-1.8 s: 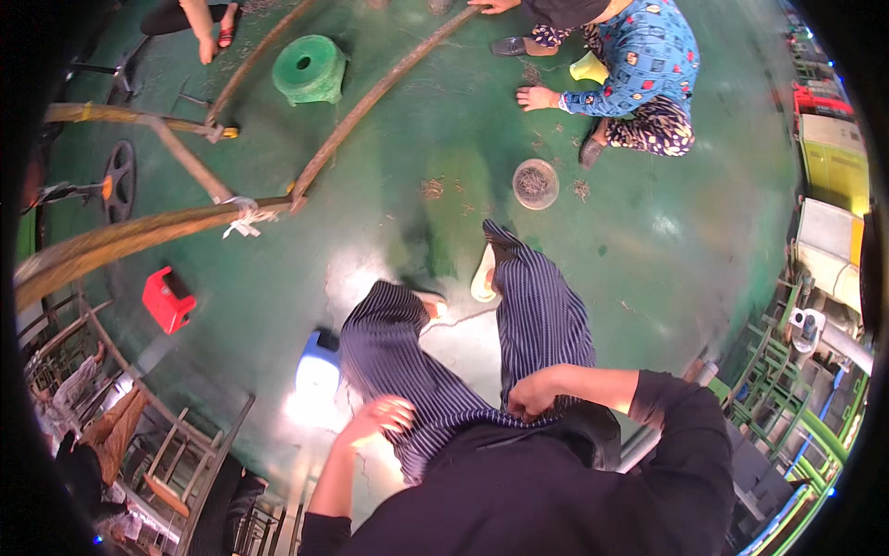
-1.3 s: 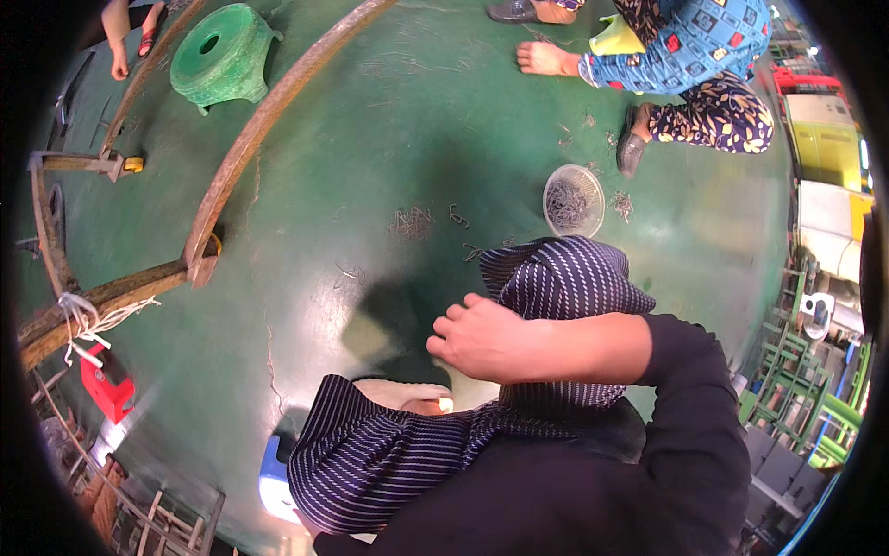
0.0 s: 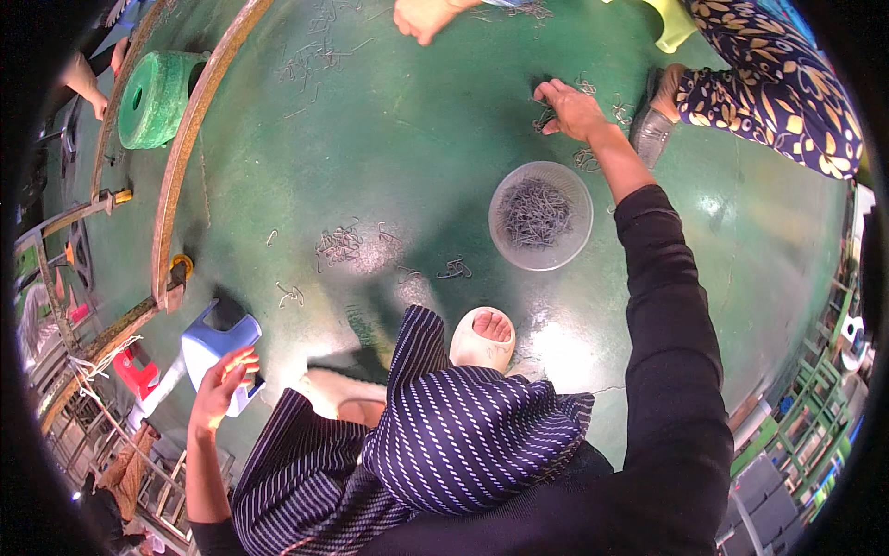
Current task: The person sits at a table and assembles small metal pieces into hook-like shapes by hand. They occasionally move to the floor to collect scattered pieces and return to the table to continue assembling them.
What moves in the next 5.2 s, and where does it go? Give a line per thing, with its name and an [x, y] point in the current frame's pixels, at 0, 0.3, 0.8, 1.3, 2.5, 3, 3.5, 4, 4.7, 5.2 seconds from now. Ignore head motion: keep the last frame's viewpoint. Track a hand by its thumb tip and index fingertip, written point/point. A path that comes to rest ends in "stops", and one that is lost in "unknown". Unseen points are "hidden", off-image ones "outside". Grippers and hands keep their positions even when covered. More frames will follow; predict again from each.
bunch of wire hooks: [545, 117] [545, 118] [545, 120] [554, 121] [443, 248] [454, 261] [308, 319] [270, 329] [253, 370] [250, 375]
left hand: [246, 362]/[254, 348] [298, 324]/[302, 306] [434, 259]/[445, 241] [431, 213]/[450, 208] [424, 213]/[454, 214] [440, 222]/[475, 235] [290, 279]/[319, 301] [253, 309]/[265, 316] [239, 354]/[249, 360] [235, 358]/[245, 364]
right hand: [550, 131]/[537, 94] [556, 136]/[551, 114] [552, 126]/[555, 120] [558, 127]/[563, 121] [554, 138]/[559, 134] [537, 261]/[540, 251] [311, 294]/[310, 280] [325, 135]/[315, 124] [327, 50]/[311, 50] [308, 57]/[308, 56]

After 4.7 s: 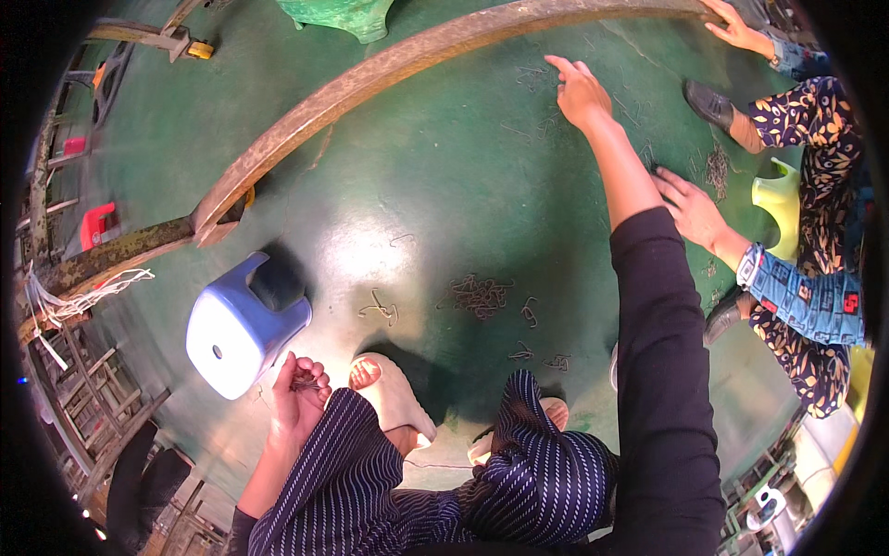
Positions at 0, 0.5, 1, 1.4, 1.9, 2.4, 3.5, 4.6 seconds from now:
bunch of wire hooks: [304, 379] [296, 383] [315, 367] [381, 333] [354, 336] [282, 403] [295, 406] [329, 349]
left hand: [288, 352]/[305, 368] [279, 353]/[296, 369] [298, 332]/[318, 352] [362, 296]/[390, 310] [333, 305]/[355, 323] [261, 381]/[278, 390] [274, 386]/[293, 395] [314, 312]/[324, 340]
right hand: [568, 87]/[549, 70] [540, 73]/[539, 70] [572, 89]/[573, 83] [449, 255]/[444, 249] [509, 108]/[515, 87] [540, 36]/[560, 20] [561, 197]/[559, 174] [558, 364]/[554, 359]

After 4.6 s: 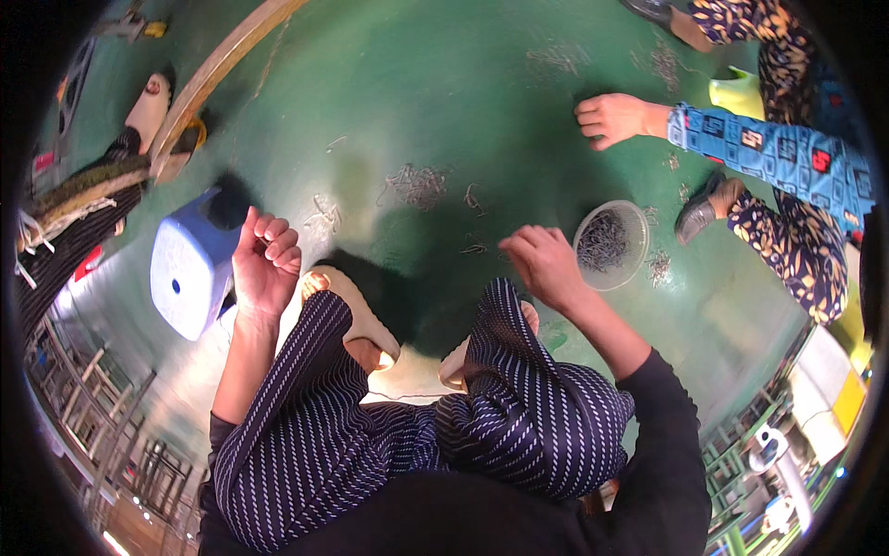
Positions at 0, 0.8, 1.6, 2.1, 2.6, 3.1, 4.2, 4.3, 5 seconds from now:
bunch of wire hooks: [264, 247] [289, 195] hidden hidden outside outside [117, 523] [112, 516] [96, 488]
left hand: [249, 212]/[257, 235] [284, 124]/[282, 171] unknown
right hand: [517, 256]/[510, 249] [558, 271]/[558, 254] unknown

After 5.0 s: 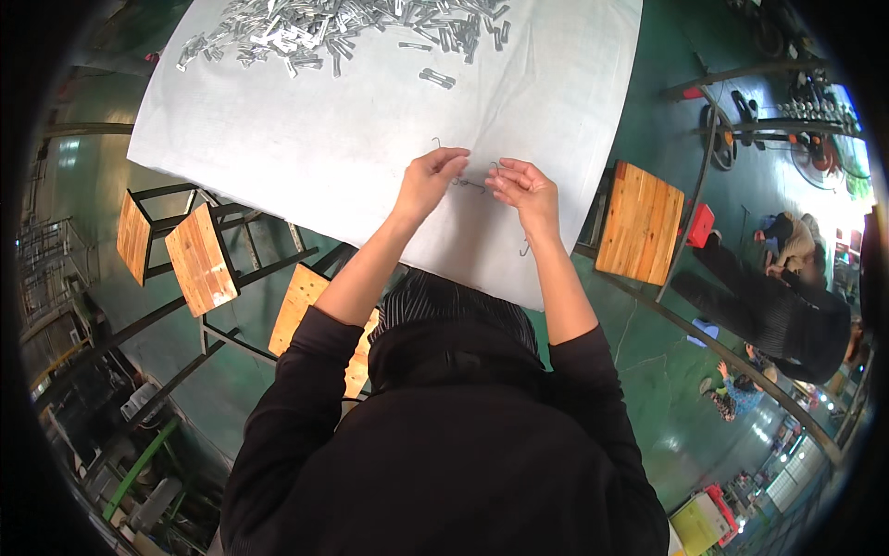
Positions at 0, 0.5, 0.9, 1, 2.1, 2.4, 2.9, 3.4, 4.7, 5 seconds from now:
bunch of wire hooks: [469, 181] [474, 178] [454, 171] [454, 171] [436, 161] [453, 163] [450, 161] [457, 167] stops
small wire hook: hidden hidden hidden hidden hidden hidden hidden [468, 158] [519, 140] [530, 131]
left hand: [461, 161]/[465, 158] [466, 164]/[467, 166] [391, 191]/[398, 188] [392, 191]/[399, 189] [417, 167]/[427, 166] [418, 153]/[430, 155] [449, 139]/[444, 141] [455, 144]/[438, 172] [429, 140]/[431, 144] [388, 156]/[395, 140]
right hand: [499, 178]/[500, 163] [496, 179]/[493, 181] [496, 177]/[501, 176] [484, 188]/[491, 186] [443, 155]/[450, 150] [445, 133]/[442, 137] [478, 129]/[476, 133] [478, 168]/[486, 179] [523, 148]/[524, 147] [536, 140]/[538, 131]

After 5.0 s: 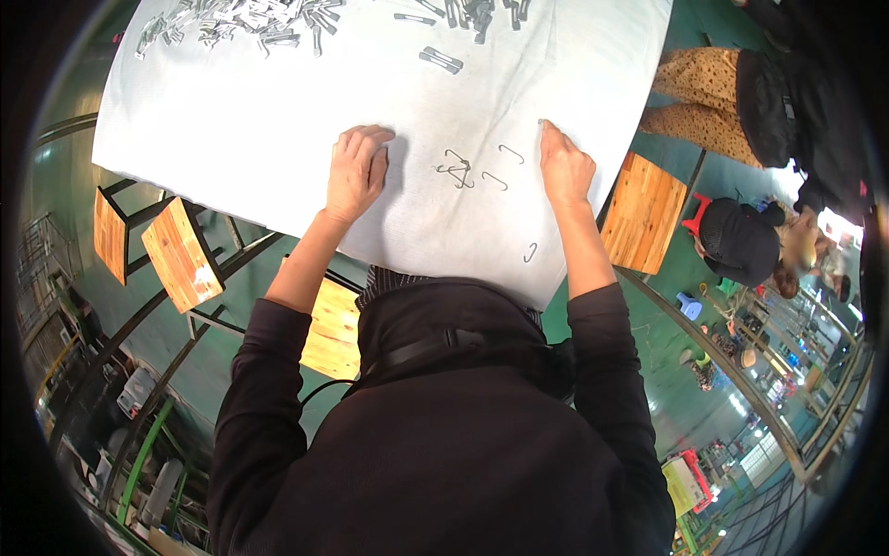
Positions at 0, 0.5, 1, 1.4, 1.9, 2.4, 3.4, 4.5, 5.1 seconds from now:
left hand: [380, 150]/[387, 133] [385, 160]/[391, 138] [431, 135]/[442, 134] [494, 159]/[502, 171] [406, 133]/[413, 122] [358, 144]/[365, 124] [379, 150]/[380, 136] [400, 146]/[401, 139] [446, 147]/[443, 155]
right hand: [548, 134]/[551, 123] [542, 135]/[546, 125] [544, 140]/[543, 127] [542, 158]/[538, 139] [547, 132]/[547, 131] [544, 131]/[548, 124] [538, 124]/[535, 121] [466, 179]/[474, 179] [480, 168]/[471, 166]

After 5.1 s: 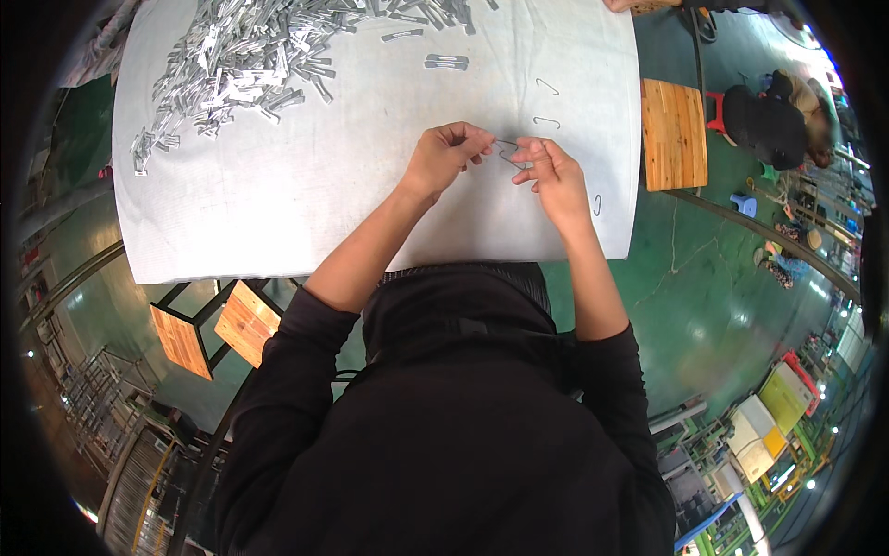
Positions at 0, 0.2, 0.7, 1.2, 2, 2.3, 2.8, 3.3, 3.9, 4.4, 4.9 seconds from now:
small wire hook: hidden hidden [577, 107] [576, 108] [551, 129] [548, 133] [580, 110] [574, 106] stops
left hand: [490, 138]/[489, 147] [495, 137]/[496, 143] [415, 137]/[424, 124] [417, 145]/[427, 131] [540, 128]/[547, 150] [535, 139]/[540, 157] [411, 132]/[416, 118] [408, 141]/[418, 127] [411, 151]/[420, 134] stops
right hand: [527, 145]/[517, 147] [517, 150]/[511, 150] [581, 117]/[583, 112] [576, 124]/[578, 109] [573, 140]/[570, 131] [562, 146]/[560, 132] [584, 119]/[584, 113] [578, 122]/[578, 110] [577, 125]/[575, 108] [557, 123]/[561, 120] [520, 145]/[524, 144]

